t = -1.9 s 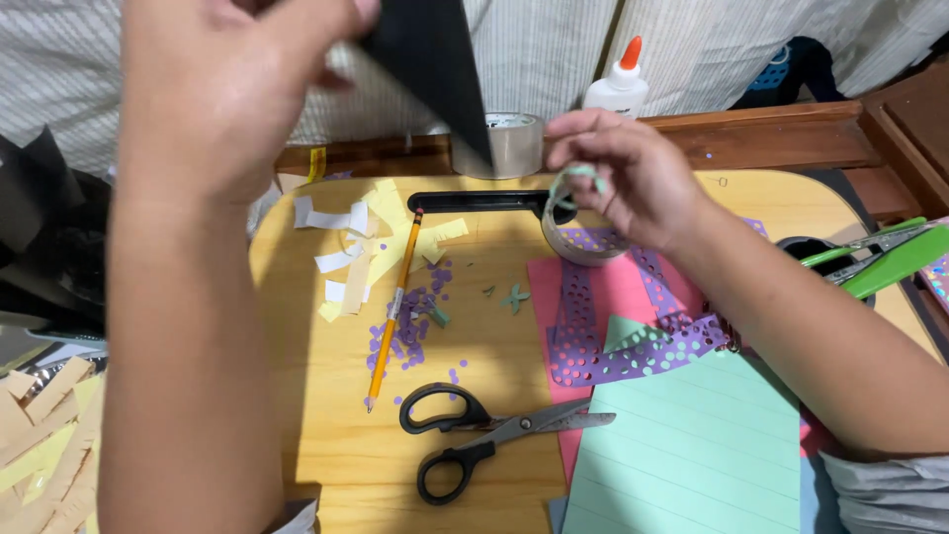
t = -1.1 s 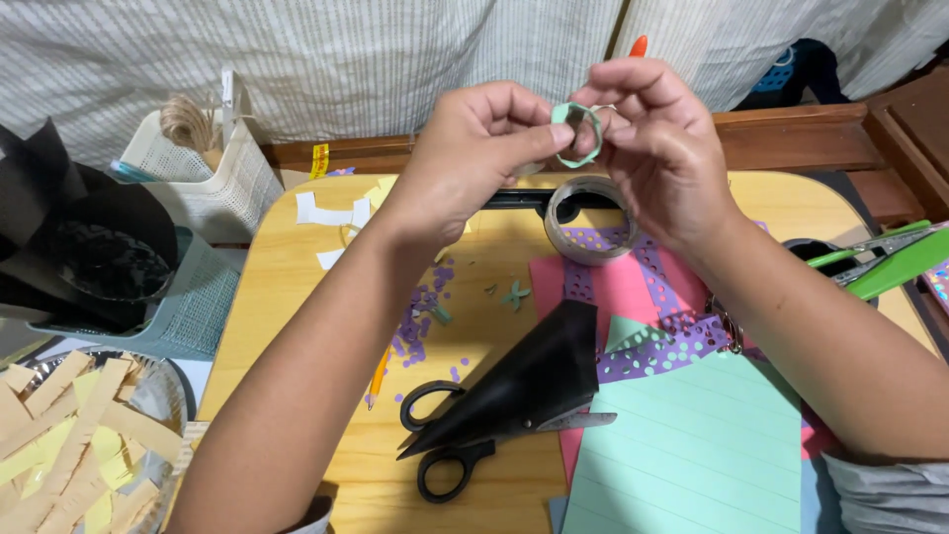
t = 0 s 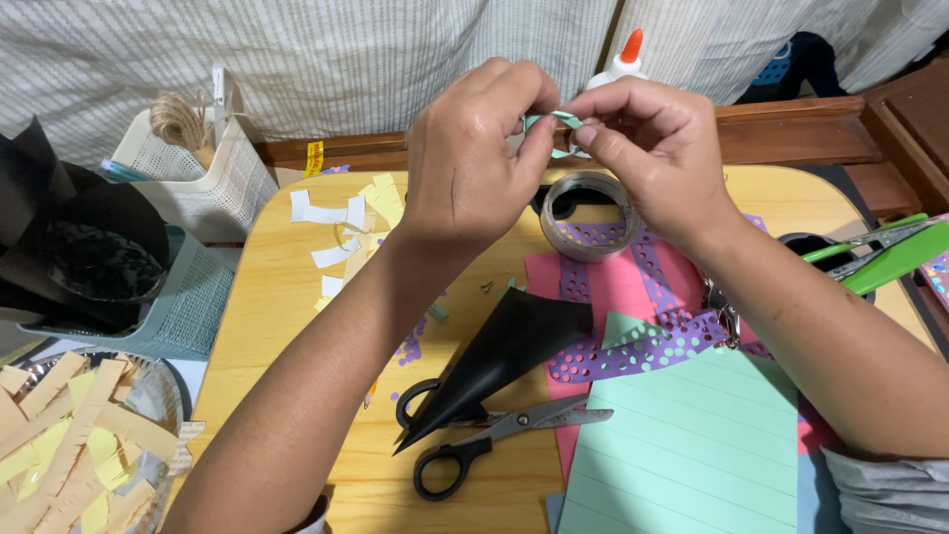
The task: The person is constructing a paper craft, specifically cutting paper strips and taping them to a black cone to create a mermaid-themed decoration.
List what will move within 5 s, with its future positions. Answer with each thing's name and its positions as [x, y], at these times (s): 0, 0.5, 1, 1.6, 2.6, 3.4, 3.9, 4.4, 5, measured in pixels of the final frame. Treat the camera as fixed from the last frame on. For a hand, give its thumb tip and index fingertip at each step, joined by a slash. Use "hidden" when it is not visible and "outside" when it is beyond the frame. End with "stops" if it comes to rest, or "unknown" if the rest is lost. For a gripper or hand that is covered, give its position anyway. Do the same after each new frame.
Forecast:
mint green paper strip: [560, 122] [576, 123] [571, 103] [579, 101] [568, 88] [564, 130] [567, 123] [571, 120] [588, 96]
left hand: [540, 124]/[539, 118] [539, 116]/[552, 115] [530, 116]/[534, 65] [561, 122]/[541, 69] [558, 107]/[532, 72] [552, 134]/[547, 138] [548, 122]/[552, 126] [550, 113]/[552, 119] [581, 127]/[576, 109]
right hand: [576, 127]/[567, 117] [590, 127]/[575, 101] [579, 117]/[598, 72] [581, 119]/[609, 68] [571, 133]/[616, 20] [581, 128]/[576, 122] [585, 122]/[584, 120] [591, 119]/[588, 119] [605, 92]/[600, 76]

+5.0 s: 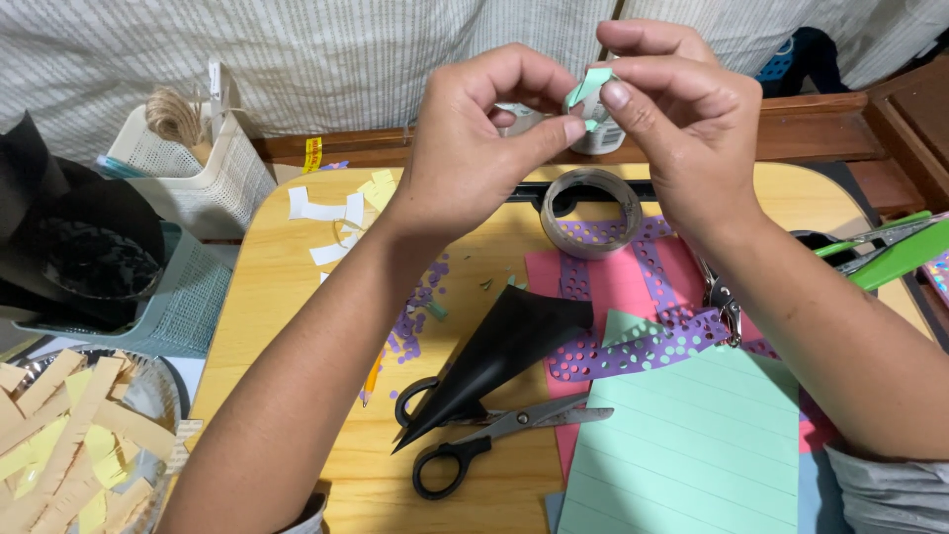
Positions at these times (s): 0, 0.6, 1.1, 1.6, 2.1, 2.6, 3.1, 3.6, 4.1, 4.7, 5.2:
mint green paper strip: [589, 90] [584, 102] [579, 96] [582, 102] [568, 150] [573, 181] [585, 175] [562, 111] [573, 109] stops
left hand: [582, 123]/[577, 104] [572, 130]/[563, 135] [582, 125]/[564, 137] [580, 133]/[569, 142] [561, 112]/[588, 106] [583, 153]/[590, 147] [595, 177]/[579, 146] [569, 123]/[564, 100] [572, 141]/[572, 117] [557, 122]/[566, 114] [550, 111]/[556, 123]
right hand: [607, 87]/[602, 71] [595, 104]/[600, 55] [598, 114]/[594, 109] [586, 121]/[595, 116] [591, 154]/[582, 159] [600, 180]/[579, 182] [606, 169]/[591, 180] [574, 130]/[586, 102] [597, 93]/[599, 95] [583, 126]/[590, 92] [588, 121]/[597, 114]

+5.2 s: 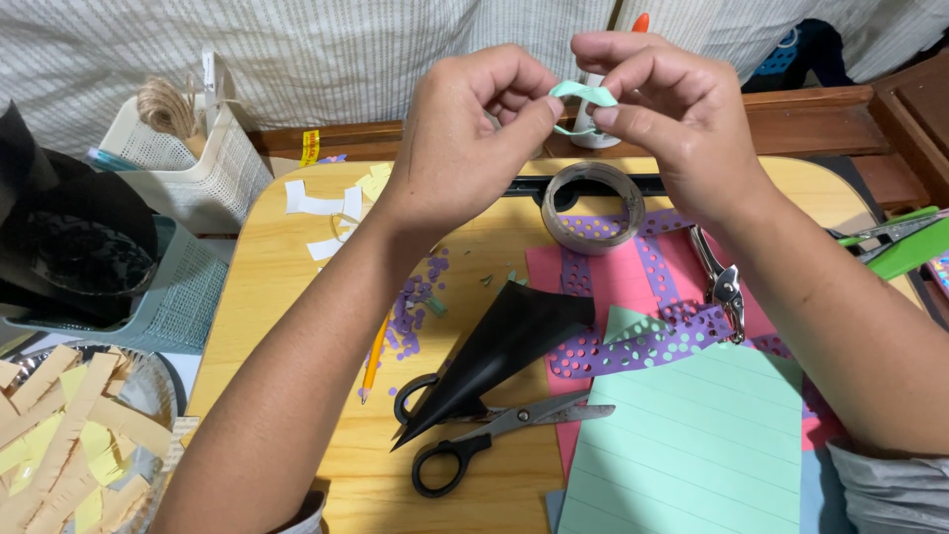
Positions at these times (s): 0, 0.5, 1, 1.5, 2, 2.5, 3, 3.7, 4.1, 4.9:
mint green paper strip: [583, 96] [578, 102] [577, 109] [571, 122] [571, 128] [578, 135] [585, 120] [585, 118] [576, 120] [587, 120]
left hand: [557, 101]/[563, 113] [541, 114]/[530, 134] [542, 119]/[539, 147] [541, 112]/[550, 135] [553, 122]/[556, 146] [555, 134]/[556, 153] [566, 124]/[561, 121] [550, 111]/[560, 121] [542, 90]/[546, 87] [581, 132]/[588, 110]
right hand: [594, 112]/[604, 105] [586, 116]/[595, 102] [589, 105]/[605, 107] [587, 123]/[607, 123] [578, 127]/[607, 118] [575, 135]/[588, 97] [592, 122]/[594, 65] [581, 125]/[601, 53] [581, 124]/[600, 55] [620, 83]/[629, 54]

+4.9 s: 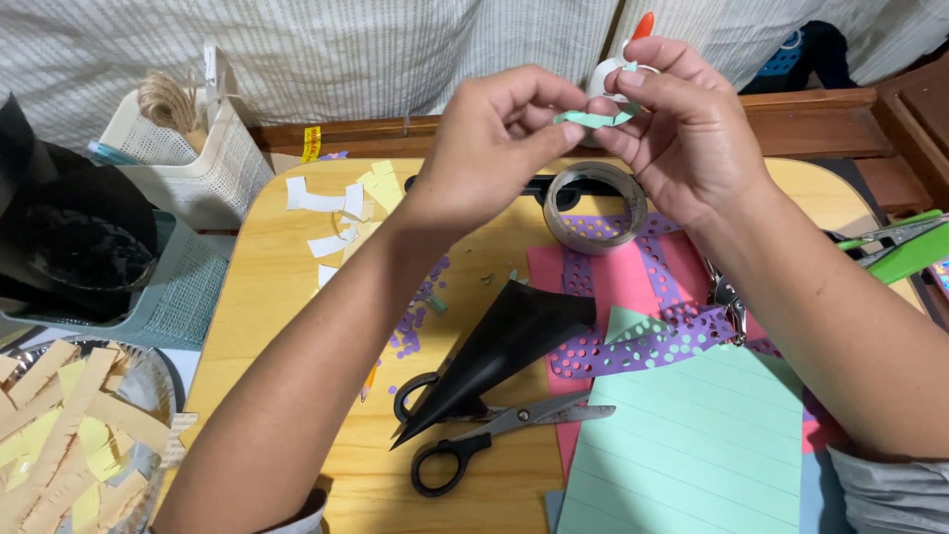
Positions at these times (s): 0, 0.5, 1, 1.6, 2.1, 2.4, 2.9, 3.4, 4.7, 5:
mint green paper strip: [590, 119] [574, 110] [566, 98] [570, 93] [567, 115] [565, 96] [568, 128] [582, 140] [560, 135] [564, 140]
left hand: [584, 131]/[591, 109] [552, 106]/[552, 107] [553, 105]/[551, 100] [539, 85]/[557, 75] [562, 118]/[561, 101] [526, 72]/[541, 77] [565, 130]/[563, 112] [564, 137]/[557, 126] [545, 132]/[548, 121] [555, 143]/[548, 124]
right hand: [624, 82]/[634, 53] [642, 67]/outside [595, 128]/[583, 96] [598, 105]/[599, 103] [581, 125]/[575, 117] [582, 122]/[588, 122] [585, 138]/[585, 138] [593, 129]/[584, 142] [577, 133]/[581, 129] [583, 135]/[579, 141]

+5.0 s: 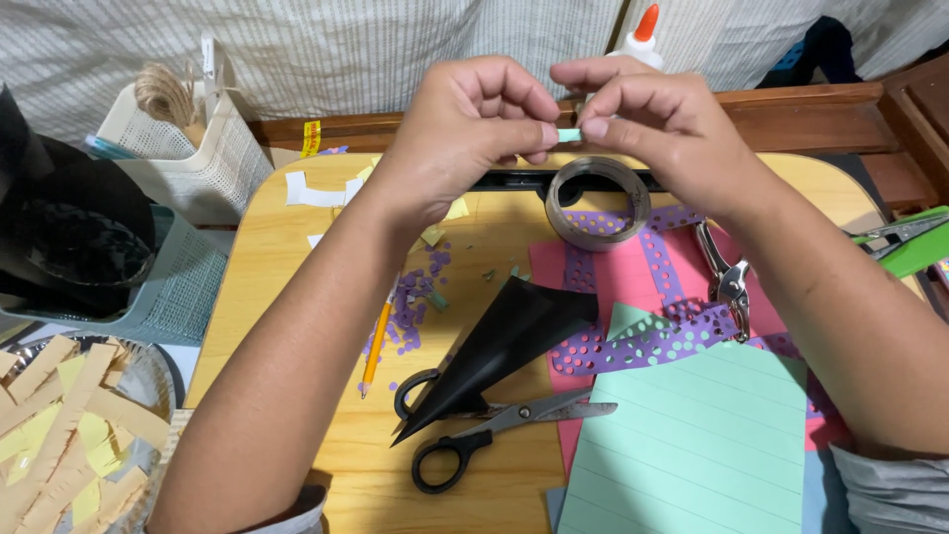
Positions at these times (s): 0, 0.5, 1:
left hand: [559, 138]/[552, 118] [559, 136]/[555, 118] [552, 140]/[546, 138]
right hand: [587, 130]/[583, 136] [586, 133]/[583, 135] [602, 122]/[581, 98]

